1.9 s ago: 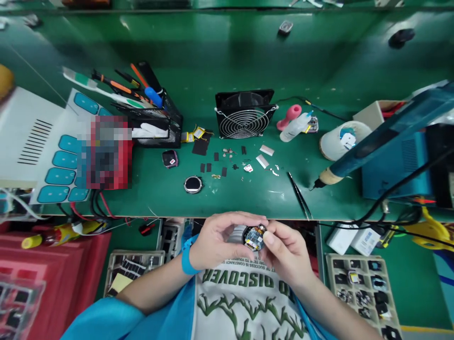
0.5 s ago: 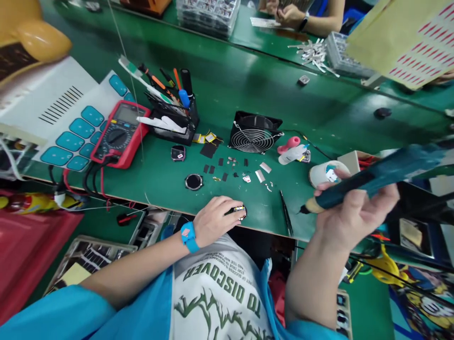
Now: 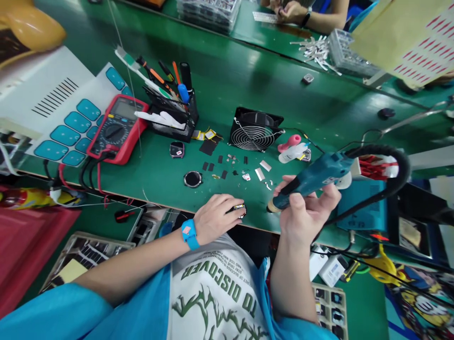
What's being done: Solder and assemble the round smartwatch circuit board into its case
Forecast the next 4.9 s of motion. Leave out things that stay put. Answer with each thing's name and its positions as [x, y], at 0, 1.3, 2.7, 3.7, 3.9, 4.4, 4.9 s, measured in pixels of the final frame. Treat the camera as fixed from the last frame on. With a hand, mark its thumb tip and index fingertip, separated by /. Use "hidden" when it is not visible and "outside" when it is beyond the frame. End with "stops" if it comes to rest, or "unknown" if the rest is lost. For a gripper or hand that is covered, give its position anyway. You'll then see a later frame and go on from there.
teal electric screwdriver: [312, 179] [309, 191] [327, 201] [340, 200] [337, 205] [331, 206] [327, 205]
left hand: [241, 218]/[243, 212] [241, 217]/[246, 210] [246, 220]/[249, 212] [241, 219]/[251, 206] [241, 216]/[248, 213] stops
right hand: [290, 193]/[320, 182] [263, 190]/[290, 175] [271, 197]/[309, 181] [285, 192]/[317, 184] [286, 195]/[320, 187] [275, 199]/[310, 186] [274, 198]/[304, 187]

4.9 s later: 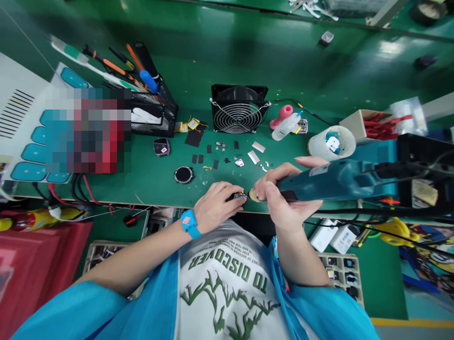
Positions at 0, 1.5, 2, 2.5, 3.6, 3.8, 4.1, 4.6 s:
teal electric screwdriver: [319, 182] [367, 146] stops
black tweezers: hidden [287, 190] [287, 190] [287, 190] [296, 207] [281, 214] [279, 217] [277, 217]
left hand: [242, 206]/[245, 201] [220, 198]/[235, 191] [243, 204]/[249, 197] [244, 204]/[248, 200] stops
right hand: [262, 183]/[293, 165] [340, 186]/[372, 178] [260, 208]/[254, 208] [255, 207]/[249, 206] [272, 203]/[272, 203] [265, 207]/[264, 205] [260, 208]/[257, 206] [260, 208]/[256, 206]

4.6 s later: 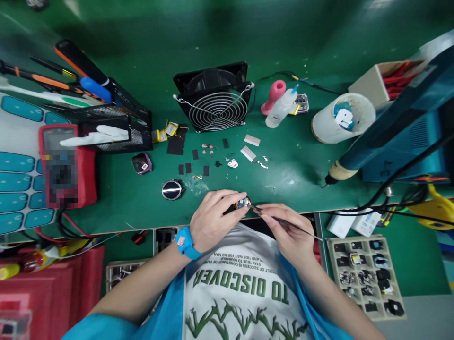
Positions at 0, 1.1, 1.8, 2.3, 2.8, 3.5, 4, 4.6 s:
black tweezers: [287, 223] [274, 180] [289, 190] stops
left hand: [243, 213]/[249, 209] [244, 221]/[247, 210] [183, 233]/[181, 232] [202, 229]/[195, 243] [259, 231]/[240, 233] [154, 244]/[155, 243] unknown
right hand: [265, 216]/[259, 217] [267, 207]/[268, 204] [250, 230]/[257, 225] [252, 225]/[252, 229] [344, 212]/[339, 209] unknown

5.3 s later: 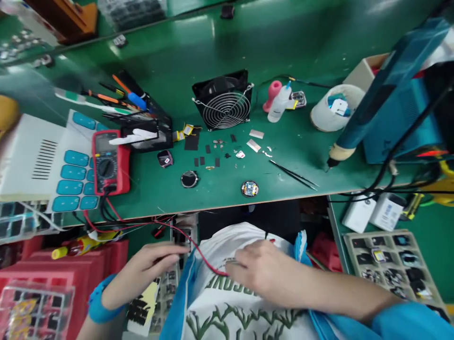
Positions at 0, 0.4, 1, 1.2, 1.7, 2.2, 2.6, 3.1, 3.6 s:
red multimeter probe: [226, 274] [222, 282] [271, 204] [279, 187] [270, 189] [273, 187] [265, 183] stops
black multimeter probe: hidden [257, 227] [228, 199] [211, 186] [220, 188] [229, 191] [237, 197] stops
left hand: [186, 254]/[179, 251] [261, 240]/[263, 245] [229, 209]/[235, 207] [215, 196]/[219, 192] [226, 191]/[228, 188] [242, 189]/[241, 189] [247, 193]/[248, 191] stops
right hand: [236, 271]/[234, 274] [231, 280]/[226, 284] [267, 211]/[262, 203] [277, 191]/[273, 184] [265, 192]/[262, 186] [272, 190]/[266, 184] [264, 187]/[256, 180] [263, 187]/[258, 186] [261, 189]/[257, 188]

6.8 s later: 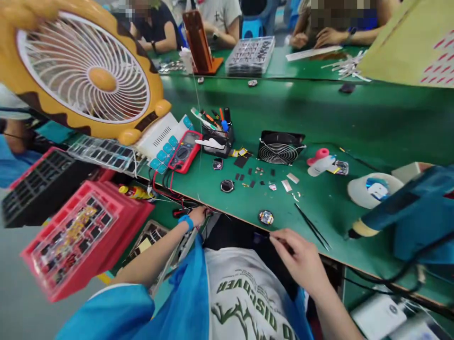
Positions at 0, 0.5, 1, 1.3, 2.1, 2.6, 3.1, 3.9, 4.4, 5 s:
black tweezers: [311, 226] [311, 226] [311, 226] [308, 219] [289, 194] [267, 180] [272, 188] [295, 223] [314, 224] [315, 222]
small gold flex component: [245, 185] [245, 185] [245, 185] [245, 185] [245, 185] [245, 185] [243, 194] [259, 216] [281, 214] [282, 212]
left hand: [224, 200]/[220, 194] [253, 220]/[254, 221] [267, 219]/[261, 217] [265, 218]/[261, 219] [231, 190]/[232, 179] [230, 189]/[230, 180] [228, 191]/[229, 184] [259, 215]/[255, 203] [271, 220]/[269, 214] [271, 217]/[270, 207]
right hand: [273, 238]/[270, 239] [294, 216]/[287, 218] [299, 215]/[296, 216] [307, 210]/[310, 220] [271, 186]/[273, 191] [249, 174]/[254, 179] [251, 182]/[253, 188] [281, 213]/[280, 215] [299, 210]/[298, 215] [298, 206]/[298, 211]

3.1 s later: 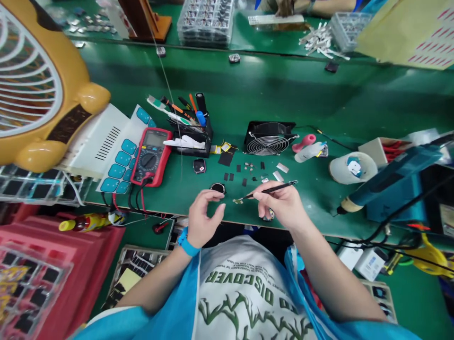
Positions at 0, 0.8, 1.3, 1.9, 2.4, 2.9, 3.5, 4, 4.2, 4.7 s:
round smartwatch body with circuit board: [268, 214] [268, 214] [268, 213] [267, 214] [271, 223] [273, 230] [272, 230] [265, 226] [263, 225] [267, 228]
black tweezers: [271, 190] [293, 219] [308, 215] [310, 215] [313, 232] [313, 235] [317, 238] [316, 215] [312, 222] [325, 238]
small gold flex component: [238, 200] [259, 218] [279, 211] [281, 209] [282, 223] [281, 228] [284, 226] [288, 201] stops
left hand: [223, 203]/[222, 195] [262, 220]/[255, 208] [272, 220]/[269, 215] [271, 216]/[268, 206] [283, 220]/[281, 217] [283, 231]/[289, 220] [284, 232]/[289, 222] [278, 222]/[278, 218] [276, 222]/[275, 218] [280, 226]/[280, 223]
right hand: [253, 193]/[253, 196] [289, 217]/[284, 217] [301, 207]/[298, 210] [299, 203]/[297, 206] [309, 223]/[310, 222] [306, 227]/[307, 226] [307, 230]/[308, 228] [304, 207]/[304, 208] [297, 210]/[293, 210] [309, 226]/[311, 220]

